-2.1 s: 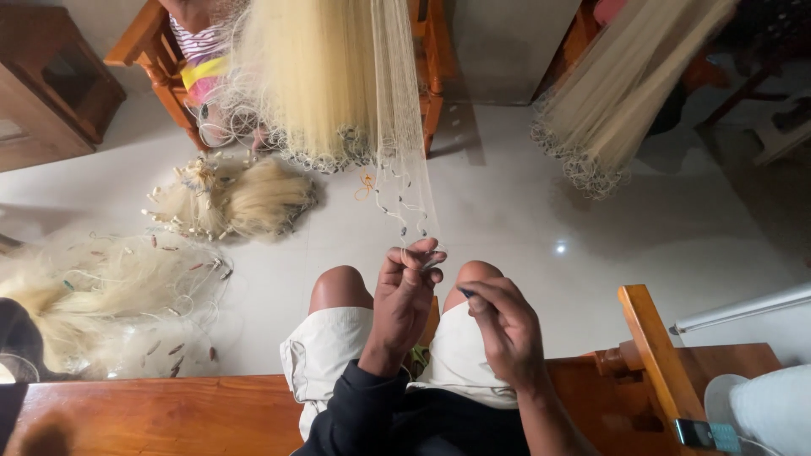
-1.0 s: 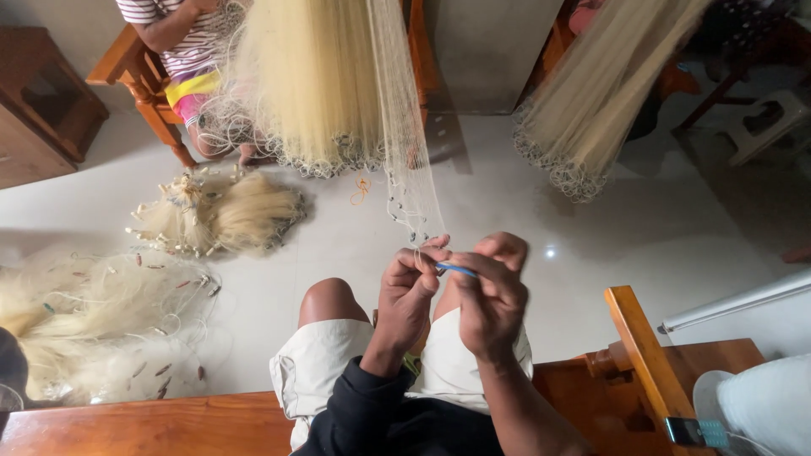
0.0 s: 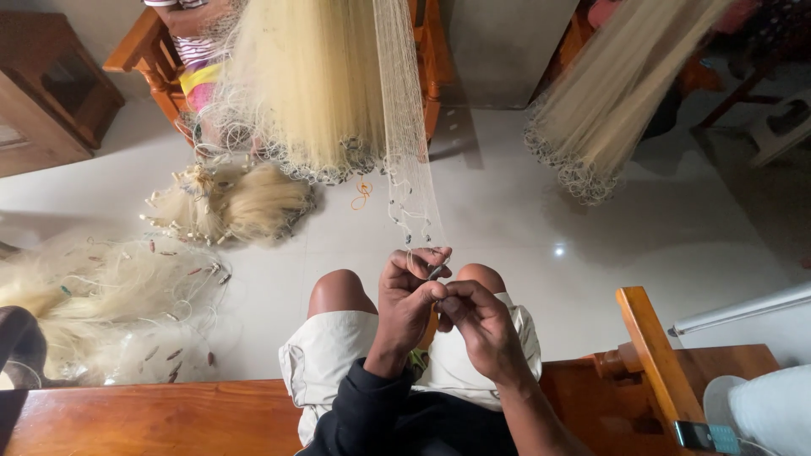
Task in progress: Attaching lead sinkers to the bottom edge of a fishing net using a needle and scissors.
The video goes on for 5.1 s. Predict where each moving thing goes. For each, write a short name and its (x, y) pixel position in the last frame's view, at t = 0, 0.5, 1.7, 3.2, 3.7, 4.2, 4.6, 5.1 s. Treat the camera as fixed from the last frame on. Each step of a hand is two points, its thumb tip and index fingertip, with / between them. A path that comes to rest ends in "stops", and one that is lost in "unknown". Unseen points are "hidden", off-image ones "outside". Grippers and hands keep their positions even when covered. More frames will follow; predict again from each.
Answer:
blue netting needle: (481, 321) (473, 295) (516, 327) (484, 321) (465, 310) (429, 277) (423, 267) (427, 261)
fishing net with lead sinkers: (407, 133) (407, 134) (404, 132) (396, 139) (395, 152) (392, 143) (394, 140) (388, 136)
left hand: (442, 285)/(420, 279) (427, 282)/(423, 280) (419, 270)/(412, 270) (416, 284)/(417, 284) (418, 294)/(424, 295) (403, 276)/(404, 281) (406, 274)/(407, 277) (406, 268)/(407, 272)
right hand: (449, 303)/(437, 295) (474, 304)/(463, 297) (526, 330)/(517, 315) (467, 329)/(449, 329) (442, 320)/(431, 323) (442, 274)/(433, 265) (436, 262)/(435, 263) (440, 256)/(438, 260)

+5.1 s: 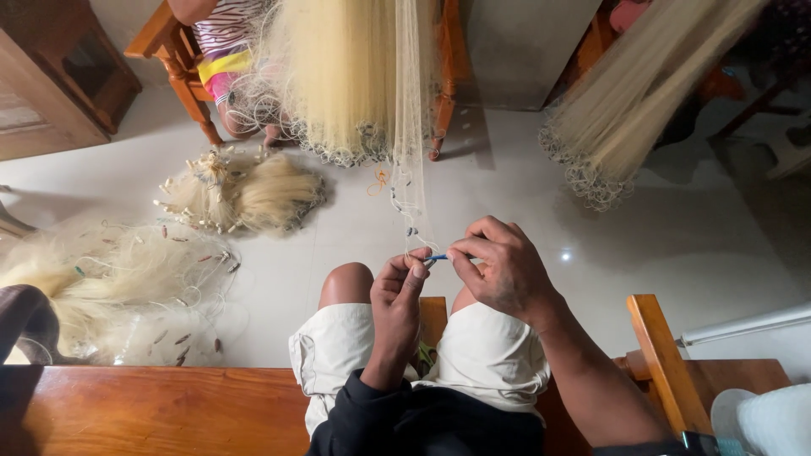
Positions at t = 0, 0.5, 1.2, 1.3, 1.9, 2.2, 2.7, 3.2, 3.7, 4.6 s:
blue netting needle: (441, 257) (450, 252) (424, 255) (421, 258) (478, 303) (470, 308) (491, 257) (508, 270) (509, 275) (487, 277)
fishing net with lead sinkers: (408, 130) (405, 126) (411, 123) (413, 122) (409, 127) (416, 130) (430, 126) (431, 123) (425, 119) (418, 120)
left hand: (420, 264)/(421, 267) (421, 257)/(422, 262) (430, 258)/(433, 264) (429, 261)/(434, 267) (414, 257)/(415, 261) (426, 266)/(425, 269) (444, 259)/(449, 264) (442, 248)/(437, 240) (455, 258)/(456, 234) (441, 280)/(437, 276)
right hand: (454, 253)/(453, 257) (448, 248)/(446, 244) (429, 266)/(423, 242) (418, 265)/(413, 246) (474, 309)/(462, 299) (448, 307)/(433, 305) (465, 257)/(457, 254) (482, 256)/(478, 254) (479, 259)/(473, 257) (462, 268)/(451, 279)

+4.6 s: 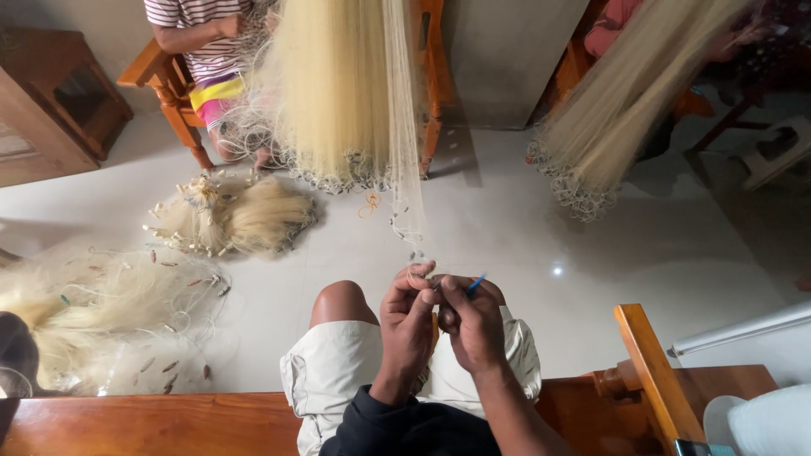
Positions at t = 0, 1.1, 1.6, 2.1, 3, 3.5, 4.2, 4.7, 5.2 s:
blue netting needle: (473, 289) (414, 273) (397, 297) (402, 410) (409, 319) (412, 282) (408, 297) (450, 451) (424, 439)
fishing net with lead sinkers: (403, 142) (391, 151) (391, 149) (393, 148) (391, 155) (385, 157) (383, 159) (388, 169) (387, 181)
left hand: (429, 293)/(425, 289) (398, 291)/(406, 292) (416, 289)/(414, 285) (402, 282)/(400, 280) (404, 304)/(394, 289) (381, 313)/(389, 283) (389, 296)/(395, 290) (394, 307)/(397, 303) (393, 310)/(396, 309)
right hand: (448, 281)/(438, 291) (426, 268)/(421, 272) (405, 296)/(390, 286) (407, 415)/(385, 418) (434, 455)/(402, 441) (424, 283)/(418, 276) (413, 298)/(406, 289) (443, 441)/(438, 437) (428, 436)/(416, 436)

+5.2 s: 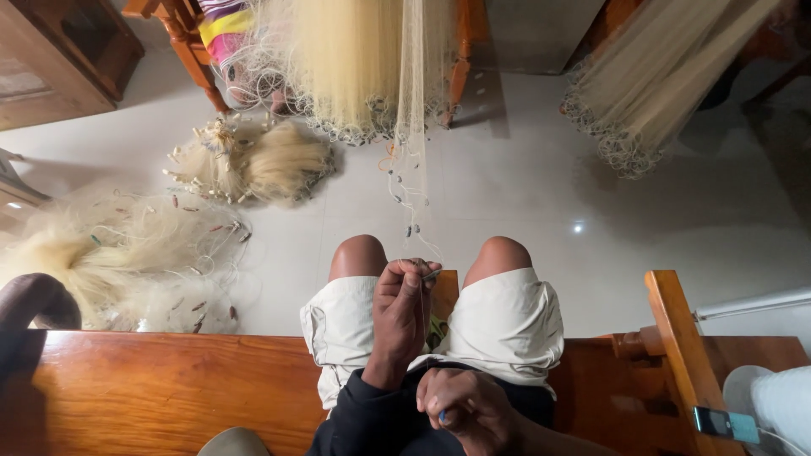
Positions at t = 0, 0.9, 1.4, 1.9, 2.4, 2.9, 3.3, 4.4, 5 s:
blue netting needle: (444, 417) (416, 401) (421, 251) (413, 253) (418, 242) (395, 225) (518, 231) (438, 388) (427, 241)
fishing net with lead sinkers: (411, 130) (406, 117) (391, 115) (385, 109) (390, 102) (407, 82) (401, 93) (413, 103) (401, 102)
left hand: (413, 275)/(416, 274) (397, 261)/(402, 265) (380, 254)/(386, 265) (374, 243)/(378, 261) (388, 237)/(394, 255) (404, 220)/(410, 224) (393, 225)/(399, 228) (409, 241)/(412, 247) (389, 233)/(398, 249)
right hand: (448, 415)/(435, 412) (456, 383)/(420, 379) (435, 250)/(425, 244) (429, 250)/(419, 246) (428, 240)/(419, 233) (406, 230)/(397, 215) (515, 246)/(509, 227) (462, 357)/(441, 365) (440, 240)/(434, 234)

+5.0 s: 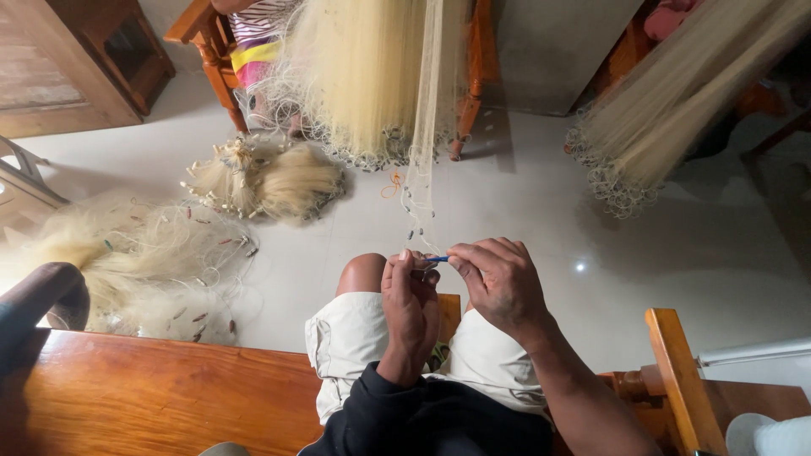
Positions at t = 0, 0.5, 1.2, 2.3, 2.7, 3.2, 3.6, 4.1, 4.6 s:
blue netting needle: (440, 258) (445, 251) (443, 250) (488, 279) (478, 318) (517, 261) (542, 245) (442, 238) (374, 242)
green-handled scissors: (437, 355) (437, 355) (437, 355) (437, 355) (437, 355) (437, 355) (437, 355) (437, 355) (425, 338)
fishing net with lead sinkers: (423, 132) (420, 125) (422, 120) (438, 138) (444, 142) (449, 114) (447, 85) (454, 83) (416, 102)
left hand: (404, 250)/(411, 265) (405, 246)/(414, 261) (414, 240)/(426, 256) (429, 257)/(433, 263) (446, 264)/(442, 271) (457, 236)/(461, 238) (455, 236)/(455, 232) (450, 234)/(460, 233) (402, 225)/(405, 225)
right hand: (452, 258)/(446, 252) (457, 249)/(447, 251) (459, 249)/(451, 250) (481, 286)/(476, 276) (462, 316)/(449, 315) (527, 269)/(505, 257) (547, 241)/(544, 233) (460, 242)/(463, 225) (425, 347)/(433, 348)

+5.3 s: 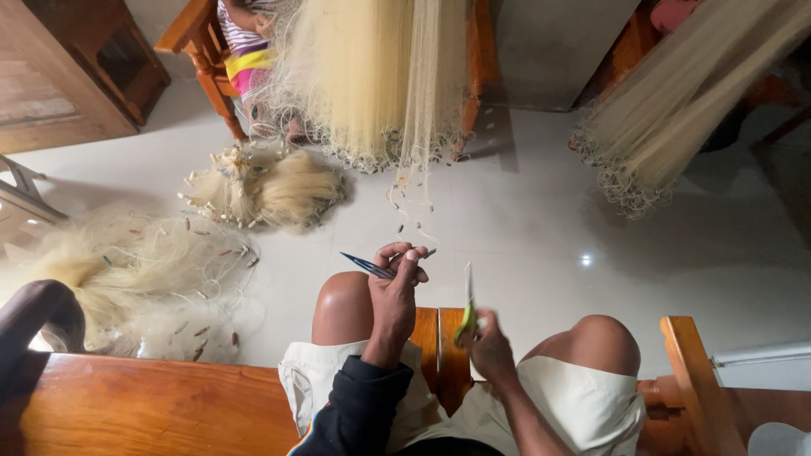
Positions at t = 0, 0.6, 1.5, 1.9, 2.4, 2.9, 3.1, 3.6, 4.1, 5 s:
blue netting needle: (373, 267) (391, 272) (398, 278) (400, 280) (388, 272) (380, 260) (400, 261) (459, 252) (544, 139) (574, 200)
green-handled scissors: (469, 313) (470, 300) (472, 300) (475, 301) (477, 302) (440, 357) (442, 363) (452, 368) (452, 368) hidden
fishing net with lead sinkers: (416, 132) (432, 145) (434, 152) (437, 155) (433, 153) (419, 126) (424, 118) (443, 109) (425, 64) (495, 48)
left hand: (411, 252)/(408, 249) (434, 263)/(432, 260) (443, 265)/(437, 259) (446, 268)/(440, 262) (428, 259)/(424, 253) (409, 250)/(407, 249) (423, 252)/(425, 251) (453, 261)/(459, 247) (417, 204)/(413, 200) (458, 171)/(479, 169)
right hand: (462, 333)/(469, 320) (478, 319)/(481, 289) (467, 314)/(482, 286) (470, 312)/(484, 287) (474, 321)/(483, 291) (433, 370)/(446, 371) (430, 365)/(448, 388) (461, 258)/(457, 246) (556, 125)/(559, 128) (573, 180)/(563, 175)

